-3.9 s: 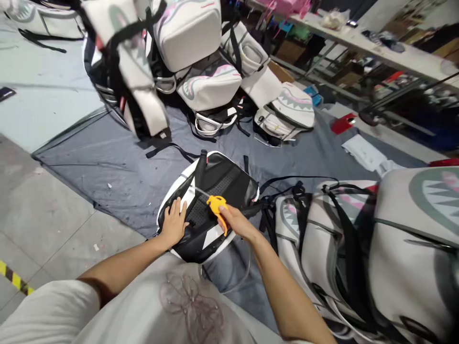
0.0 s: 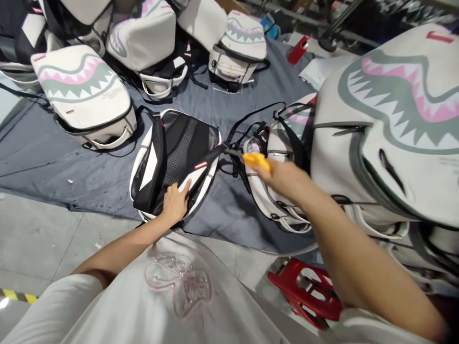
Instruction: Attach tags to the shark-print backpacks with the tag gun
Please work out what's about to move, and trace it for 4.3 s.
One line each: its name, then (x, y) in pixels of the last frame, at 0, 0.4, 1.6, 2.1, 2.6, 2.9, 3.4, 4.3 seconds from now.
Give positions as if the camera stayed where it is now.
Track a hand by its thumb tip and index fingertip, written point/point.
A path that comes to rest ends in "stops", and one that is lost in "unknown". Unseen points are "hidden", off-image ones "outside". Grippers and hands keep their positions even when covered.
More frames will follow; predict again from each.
orange gun tool with metal nozzle: (256, 161) hidden (197, 231) (200, 246) (203, 239) (215, 226) (219, 222) (224, 216)
white shark-print backpack: (176, 164) (177, 165) (180, 163) (180, 162) (180, 162) (179, 160) (177, 159) (182, 155)
left hand: (187, 194)/(188, 182) (178, 193)/(178, 177) (142, 170)/(153, 178) (142, 170)/(158, 178) (143, 170)/(158, 178) (143, 169)/(158, 177) (158, 201)/(159, 191) (178, 199)/(176, 203)

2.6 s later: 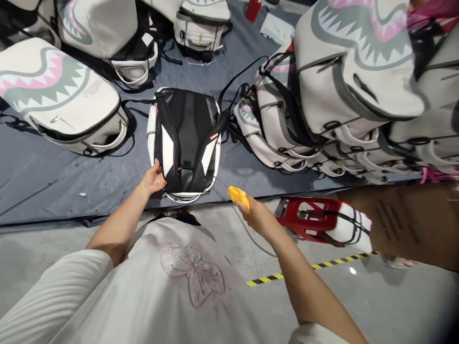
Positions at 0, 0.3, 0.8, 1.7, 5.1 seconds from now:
orange gun tool with metal nozzle: (238, 197) (247, 180) (245, 179) (243, 177) (158, 227)
left hand: (157, 160)/(174, 163) (157, 159)/(173, 163) (187, 181)/(184, 171) (202, 174)/(200, 178) (86, 248)/(88, 242)
right hand: (236, 204)/(238, 207) (242, 185)/(242, 190) unknown

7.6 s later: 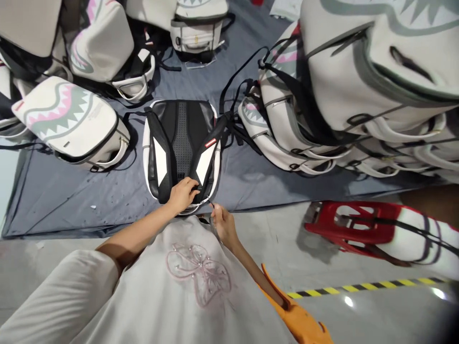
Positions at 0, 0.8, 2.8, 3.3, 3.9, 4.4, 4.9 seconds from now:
orange gun tool with metal nozzle: (301, 322) (301, 322) (301, 322) (251, 242) (223, 197) (222, 234) (195, 227)
white shark-print backpack: (182, 153) (181, 144) (182, 155) (182, 155) (182, 155) (180, 149) (179, 148)

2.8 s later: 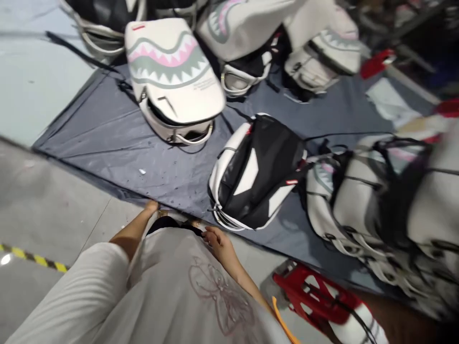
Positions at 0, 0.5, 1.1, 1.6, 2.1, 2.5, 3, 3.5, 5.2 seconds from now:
orange gun tool with metal nozzle: (283, 321) (280, 273) (277, 234) (251, 262) (220, 239) (221, 241) (261, 244) (244, 251) (246, 244)
white shark-print backpack: (257, 172) (257, 172) (257, 172) (260, 165) (255, 163) (255, 165) (307, 169) (257, 176) (257, 176)

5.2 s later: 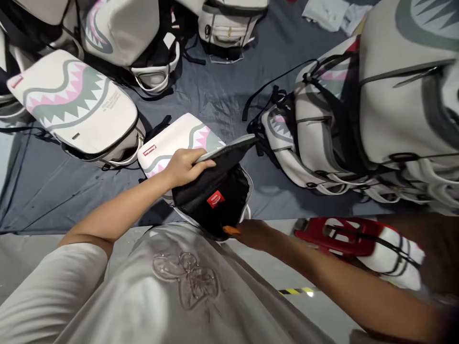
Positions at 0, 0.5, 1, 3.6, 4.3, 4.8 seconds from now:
orange gun tool with metal nozzle: (231, 230) (226, 164) hidden hidden (335, 222) (357, 204)
white shark-print backpack: (194, 172) (184, 172) (185, 170) (215, 185) (241, 198) (264, 209)
left hand: (218, 162)/(203, 168) (187, 152)/(185, 162) (196, 149)/(191, 159) (241, 230)/(239, 231) unknown
right hand: (224, 232)/(233, 228) (219, 167)/(222, 168) unknown

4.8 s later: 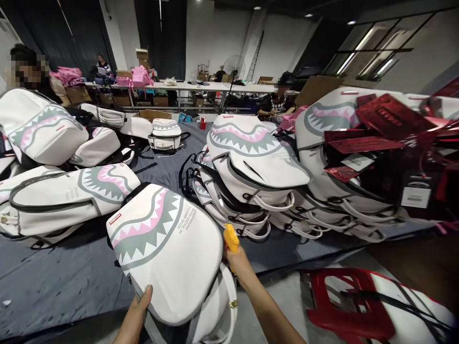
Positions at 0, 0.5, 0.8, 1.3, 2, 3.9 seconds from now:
orange gun tool with metal nozzle: (231, 239) outside (327, 240) (324, 214) (279, 246) (244, 180)
white shark-print backpack: (171, 258) (286, 69) (307, 96) (289, 143) (270, 127) (244, 109)
white shark-print backpack: (255, 158) (255, 158) (255, 158) (255, 158) (255, 158) (236, 154)
white shark-print backpack: (229, 196) (229, 196) (229, 196) (229, 196) (229, 196) (230, 169)
white shark-print backpack: (215, 210) (215, 210) (215, 210) (215, 210) (215, 210) (228, 177)
left hand: (147, 280)/(145, 277) (193, 144)/(195, 140) (242, 126)/(238, 126) (244, 148)/(244, 142) (238, 157)/(218, 146) (220, 151)/(220, 154)
right hand: (227, 243)/(225, 235) outside/(398, 123) (312, 237)/(315, 235) (309, 208)/(308, 206) (273, 237)/(274, 239) (242, 174)/(242, 178)

